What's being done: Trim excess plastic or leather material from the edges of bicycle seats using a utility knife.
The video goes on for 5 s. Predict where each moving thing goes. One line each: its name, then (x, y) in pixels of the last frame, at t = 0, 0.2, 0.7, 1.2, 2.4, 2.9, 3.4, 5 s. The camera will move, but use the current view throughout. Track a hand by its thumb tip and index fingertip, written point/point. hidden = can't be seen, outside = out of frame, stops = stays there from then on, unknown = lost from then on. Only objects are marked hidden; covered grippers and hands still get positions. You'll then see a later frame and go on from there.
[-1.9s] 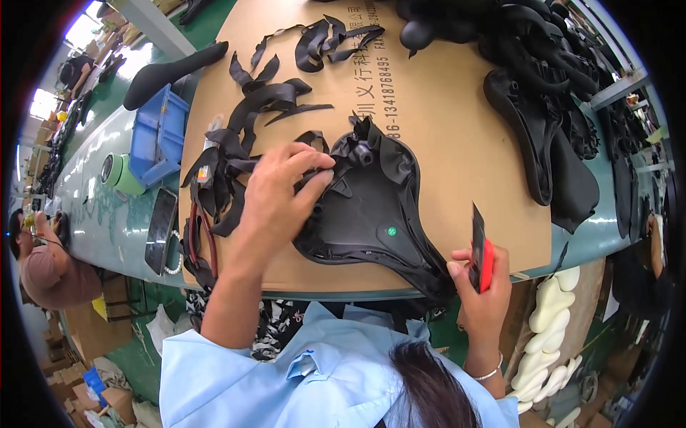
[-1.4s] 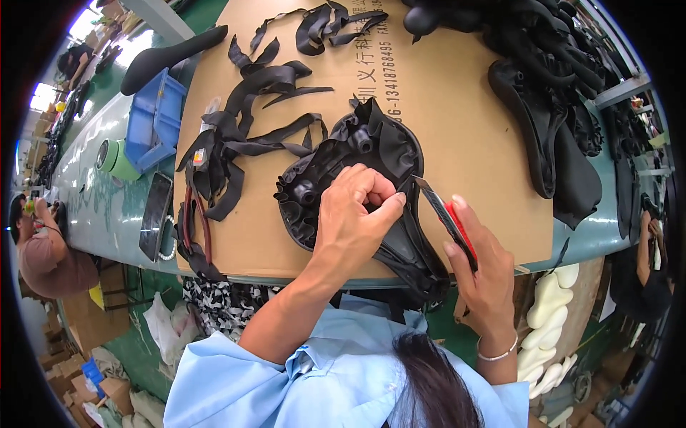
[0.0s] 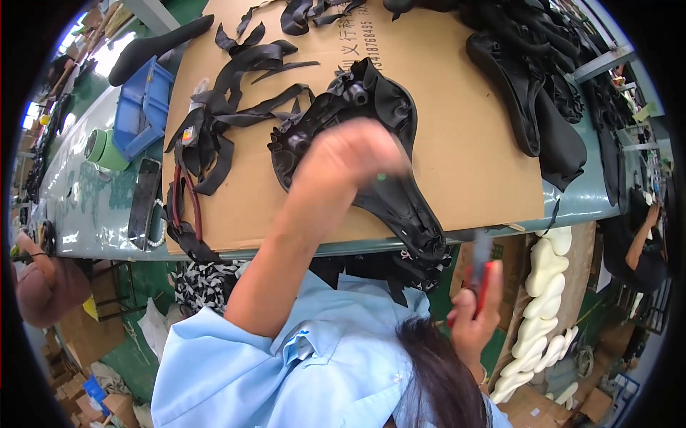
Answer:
red utility knife: (481, 273) (487, 255) (440, 234) (479, 233) (437, 149) (438, 204) (431, 182) (419, 237)
black bicycle seat with green sticker: (364, 158) (365, 156) (365, 155) (351, 183) (321, 186) (324, 190) (325, 161) (345, 136)
long black leather strip: hidden hidden hidden hidden hidden hidden (398, 152) (380, 66)
left hand: (379, 191)/(376, 190) (377, 238)/(377, 217) (376, 186)/(371, 183) (407, 186)/(399, 178) (394, 189)/(369, 194) (385, 197)/(379, 209) (394, 159)/(384, 152) (374, 79)/(365, 86)
right hand: (456, 291)/(484, 260) (468, 274)/(501, 240) (451, 251)/(420, 219) (482, 245)/(491, 201) (422, 175)/(429, 149) (453, 234)/(427, 193) (445, 209)/(436, 166) (413, 255)/(426, 211)

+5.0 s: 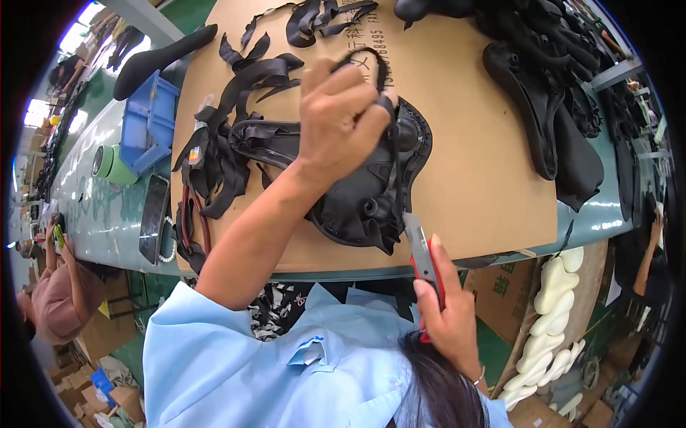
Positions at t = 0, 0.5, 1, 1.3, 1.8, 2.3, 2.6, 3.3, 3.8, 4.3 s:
red utility knife: (424, 267) (453, 214) (447, 261) (440, 289) (433, 283) (569, 161) (561, 163) (457, 251) (453, 222) (448, 219)
black bicycle seat with green sticker: (348, 171) (340, 278) (326, 263) (324, 283) (356, 243) (288, 26) outside hidden hidden hidden
black bicycle seat: (523, 103) (523, 103) (523, 103) (523, 103) (523, 103) (524, 99) (528, 105) (368, 193) (357, 196) (350, 197)
long black leather strip: (384, 102) (357, 175) (323, 141) (314, 159) (245, 131) (260, 116) stops
left hand: (380, 104)/(371, 111) (378, 155)/(378, 181) (375, 196)/(348, 181) (359, 150)/(362, 169) (279, 126)/(262, 107) (242, 18)/(268, 22) outside/(311, 10) (350, 155)/(336, 152) (397, 194)/(383, 191) (391, 205)/(379, 206)
right hand: (418, 286)/(433, 240) (459, 227)/(433, 189) (458, 289)/(453, 240) (449, 314)/(451, 268) (426, 302)/(458, 263) (543, 156)/(559, 149) (544, 167)/(556, 165) (432, 271)/(448, 245) (449, 242)/(466, 195) (449, 237)/(445, 193)

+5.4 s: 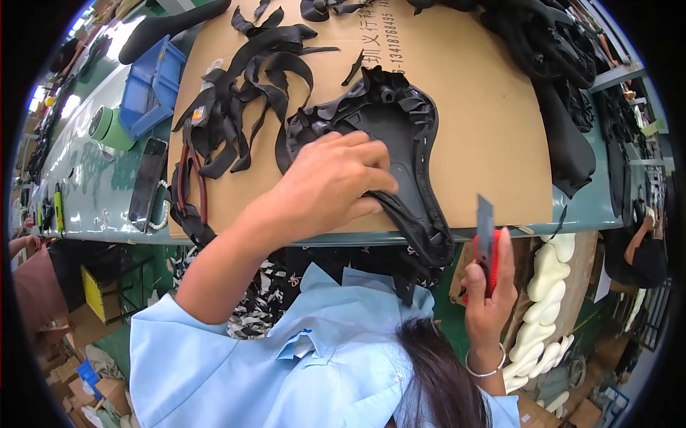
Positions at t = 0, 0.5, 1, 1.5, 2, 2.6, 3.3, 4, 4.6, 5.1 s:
red utility knife: (486, 246) (449, 238) (462, 238) (437, 287) (437, 132) (434, 197) (438, 144) (448, 118) (428, 184) (441, 182)
black bicycle seat: (377, 155) (371, 152) (383, 163) (390, 159) (353, 156) (338, 159) (337, 127) (346, 111) (343, 137) (337, 128)
long black leather strip: hidden hidden hidden hidden hidden hidden (394, 115) (409, 90) outside (381, 87)
left hand: (387, 217)/(388, 196) (386, 186)/(382, 177) (427, 180)/(418, 171) (425, 101)/(420, 97) (393, 160)/(387, 159) (397, 181)/(391, 181) (385, 121)/(371, 122) (394, 81)/(386, 82) outside (389, 98)/(380, 92)
right hand: (474, 265)/(502, 230) (457, 261)/(434, 223) (471, 243)/(476, 201) (447, 303)/(433, 251) (420, 147)/(424, 128) (456, 238)/(436, 183) (461, 169)/(442, 124) (458, 139)/(447, 96) (434, 202)/(445, 149) (443, 198)/(437, 158)

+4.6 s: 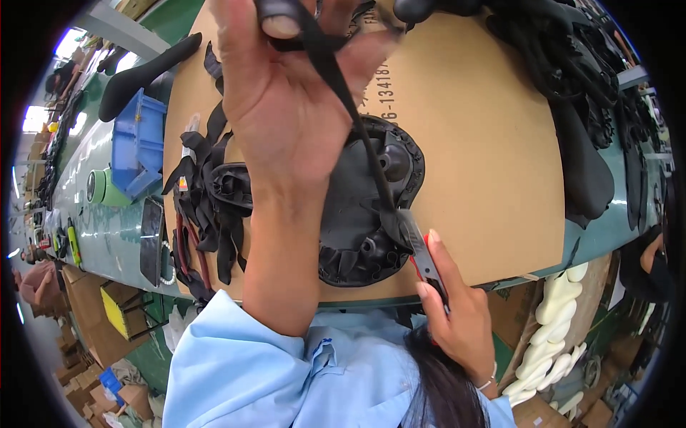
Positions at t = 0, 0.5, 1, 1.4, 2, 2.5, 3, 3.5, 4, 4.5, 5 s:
red utility knife: (424, 262) (442, 251) (467, 232) (448, 289) (440, 304) (479, 202) (600, 234) (535, 243) (500, 260) (466, 262) (441, 289)
black bicycle seat: (343, 200) (335, 195) (363, 252) (367, 278) (378, 283) (367, 280) outside outside hidden hidden hidden
black bicycle seat with green sticker: (586, 171) (586, 171) (586, 171) (586, 171) (586, 171) (586, 171) (589, 176) (572, 175) (377, 206) (365, 213) (362, 217)
long black leather strip: (316, 48) (382, 142) (320, 180) (259, 111) (330, 148) (341, 146) hidden hidden hidden hidden hidden
bunch of black leather scraps: (329, 29) (329, 29) (329, 29) (329, 29) (329, 29) (329, 29) (320, 24) (278, 166) stops
left hand: outside/(315, 18) (388, 164)/(377, 159) (313, 163)/(323, 168) (219, 62)/(254, 117) (327, 155)/(326, 157) (341, 231)/(338, 178) (317, 56)/(306, 42) (450, 211)/(439, 150) (339, 183)/(329, 165) (408, 232)/(393, 230) (405, 253)/(395, 253)
right hand: (430, 278)/(446, 224) (441, 269)/(440, 224) (476, 253)/(467, 206) (461, 323)/(461, 273) (435, 336)/(454, 293) (425, 241)/(466, 190) (595, 218)/(606, 213) (524, 239)/(551, 215) (481, 273)/(495, 248) (459, 275)/(479, 240) (453, 312)/(455, 270)

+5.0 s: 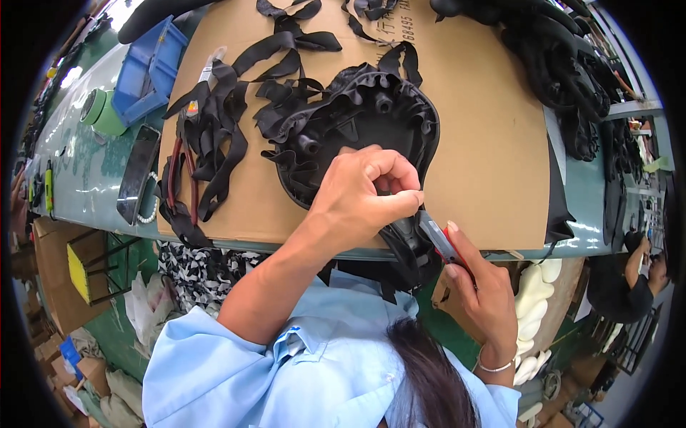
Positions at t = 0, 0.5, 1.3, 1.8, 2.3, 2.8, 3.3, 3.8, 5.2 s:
red utility knife: (442, 242) (472, 280) (517, 260) (408, 270) (431, 214) (463, 193) (418, 240) (436, 209) (441, 193)
black bicycle seat with green sticker: (367, 163) (382, 174) (355, 163) (368, 172) (353, 176) (326, 174) (332, 173) (312, 164) (371, 135)
long black leather strip: hidden hidden hidden hidden hidden hidden hidden (374, 180) (412, 40)
left hand: (413, 196)/(402, 196) (393, 255)/(395, 233) (387, 210)/(378, 203) (417, 180)/(409, 174) (370, 89)/(373, 77) (404, 214)/(375, 204) (375, 195)/(372, 202) (364, 187)/(352, 184) outside/(400, 20)
right hand: (451, 268)/(457, 221) (455, 297)/(482, 263) (514, 279)/(503, 241) (414, 269)/(411, 227) (418, 224)/(423, 201) (454, 212)/(463, 175) (428, 282)/(426, 230) (450, 229)/(433, 182) (434, 219)/(459, 169)

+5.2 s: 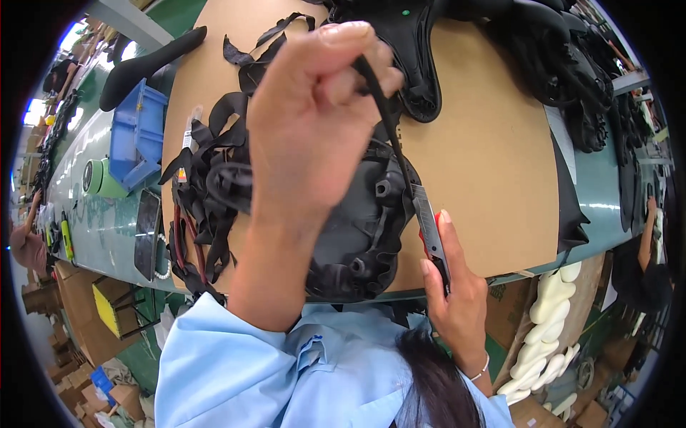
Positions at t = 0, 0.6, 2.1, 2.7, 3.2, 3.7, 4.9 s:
red utility knife: (431, 238) (429, 253) (463, 303) (433, 108) (509, 81) (473, 85) (450, 265)
black bicycle seat with green sticker: (332, 214) (321, 200) (367, 269) (294, 62) (247, 34) outside hidden
black bicycle seat with green sticker: (402, 37) (402, 37) (402, 37) (402, 37) (402, 37) (414, 27) (358, 231)
long black leather strip: (370, 80) (388, 179) (263, 108) (246, 130) hidden hidden hidden
left hand: (324, 37)/(333, 78) (378, 183)/(363, 183) (253, 155)/(235, 123) (206, 35)/(252, 40) (246, 28)/(271, 35) (352, 82)/(331, 49) (402, 246)/(391, 245)
right hand: (426, 262)/(446, 211) (426, 275)/(425, 231) (419, 320)/(454, 281) (418, 124)/(424, 96) (466, 82)/(473, 73) (440, 87)/(452, 75) (453, 279)/(468, 242)

